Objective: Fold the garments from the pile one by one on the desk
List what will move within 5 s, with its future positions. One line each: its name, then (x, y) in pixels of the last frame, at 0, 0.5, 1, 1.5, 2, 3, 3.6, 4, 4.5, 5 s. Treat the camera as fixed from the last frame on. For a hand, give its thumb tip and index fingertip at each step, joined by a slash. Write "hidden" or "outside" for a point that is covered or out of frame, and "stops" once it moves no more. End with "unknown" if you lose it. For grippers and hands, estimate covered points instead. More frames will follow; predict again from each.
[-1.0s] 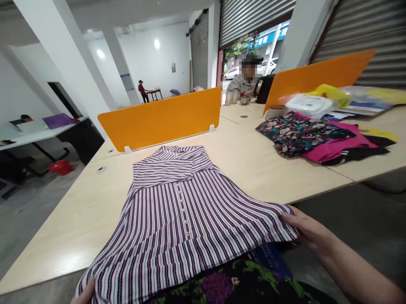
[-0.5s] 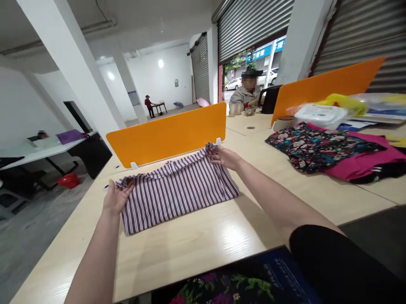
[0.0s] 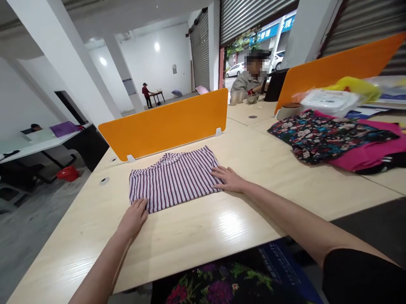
striped shirt: (176, 180) (185, 212) (186, 220) (185, 222) (187, 221) (186, 219) (187, 219) (182, 220) (183, 217) (187, 216)
left hand: (147, 209)/(150, 201) (137, 259)/(141, 253) (167, 183)/(166, 184) (159, 177)/(156, 180) (159, 185)/(162, 184) (152, 185)/(151, 186) (145, 185)/(144, 186) (139, 185)/(140, 185) (142, 200)/(141, 191) (143, 199)/(140, 190)
right hand: (213, 186)/(209, 173) (247, 226)/(235, 206) (194, 180)/(185, 178) (186, 175)/(184, 176) (188, 173)/(186, 174) (198, 174)/(200, 173) (200, 168)/(200, 168) (201, 164)/(202, 165) (201, 181)/(199, 172) (225, 179)/(222, 170)

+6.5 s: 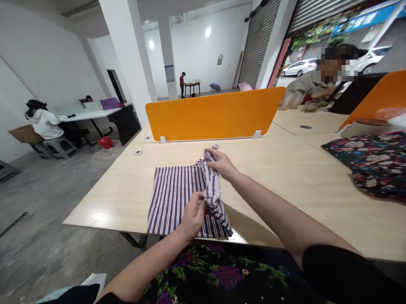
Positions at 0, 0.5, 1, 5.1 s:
striped shirt: (187, 198) (178, 204) (184, 208) hidden
dark floral blouse: (374, 162) (374, 162) (374, 162) (234, 168)
left hand: (204, 200)/(208, 200) (144, 240)/(146, 230) (147, 209)/(151, 200) unknown
right hand: (205, 165)/(202, 151) (178, 179)/(178, 171) (195, 186)/(201, 184) (232, 193)/(231, 195)

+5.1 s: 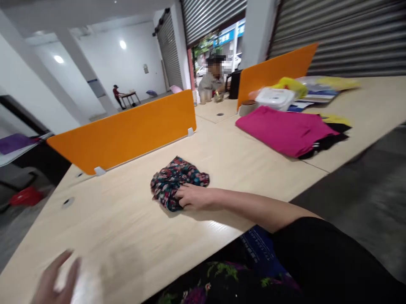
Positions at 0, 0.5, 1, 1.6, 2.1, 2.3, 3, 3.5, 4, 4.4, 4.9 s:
dark floral blouse: (176, 182) (146, 208) (142, 228) (134, 248) (154, 225) (154, 225) (144, 229) (148, 244) (154, 246) (170, 234) (181, 204)
right hand: (184, 207)/(185, 209) (178, 216)/(177, 222) (172, 226)/(175, 224) (184, 174)/(189, 174) (194, 188)/(197, 187) (186, 211)/(186, 210) (166, 259)/(160, 242) (201, 185)/(192, 185) (198, 212)/(189, 209) (219, 177)/(210, 173) (245, 152)/(233, 143)

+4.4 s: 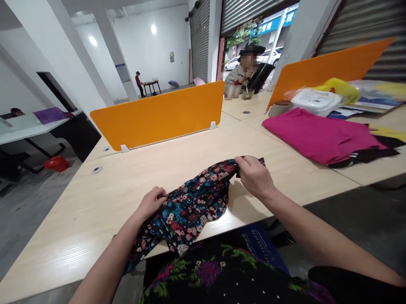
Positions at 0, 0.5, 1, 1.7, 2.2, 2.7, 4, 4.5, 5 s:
dark floral blouse: (187, 207) (205, 180) (218, 177) (229, 183) (212, 180) (206, 172) (161, 176) (160, 180) (161, 181)
left hand: (163, 197)/(164, 198) (172, 190)/(172, 192) (177, 178)/(174, 171) (234, 219)/(221, 215) (122, 178)/(121, 171) (129, 183)/(129, 174) (116, 184)/(114, 185) (131, 196)/(128, 195) (122, 189)/(119, 193)
right hand: (242, 166)/(233, 161) (279, 142)/(268, 132) (352, 114)/(353, 92) (285, 133)/(268, 120) (286, 128)/(276, 121) (238, 101)/(232, 95) (200, 212)/(197, 208) (192, 172)/(191, 173) unknown

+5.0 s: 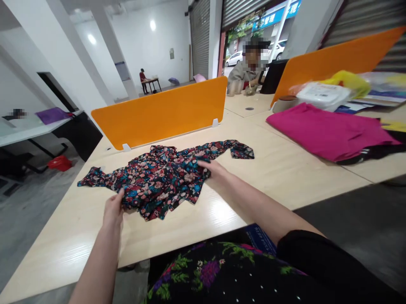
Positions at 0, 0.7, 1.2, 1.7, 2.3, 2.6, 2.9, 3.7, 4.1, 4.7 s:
dark floral blouse: (164, 179) (176, 200) (174, 203) (176, 205) (184, 184) (182, 181) (184, 181) (182, 180) (182, 183) (181, 185)
left hand: (125, 188)/(122, 191) (129, 207)/(123, 208) (128, 244)/(123, 231) (144, 199)/(140, 186) (151, 167)/(146, 160) (146, 165)/(139, 161) (125, 191)/(125, 200) (143, 203)/(139, 204) (162, 225)/(154, 230) (144, 222)/(140, 217)

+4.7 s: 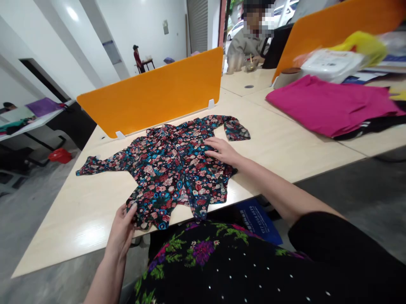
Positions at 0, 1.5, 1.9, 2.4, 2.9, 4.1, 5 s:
left hand: (138, 204)/(136, 200) (161, 219)/(161, 208) (161, 197)/(157, 183) (154, 187)/(150, 172) (170, 223)/(175, 200) (177, 161)/(173, 151) (168, 152)/(164, 147)
right hand: (206, 154)/(203, 147) (217, 219)/(220, 222) (206, 188)/(201, 172) (200, 176)/(195, 160) (210, 212)/(196, 186) (172, 132)/(170, 131) (182, 131)/(183, 127)

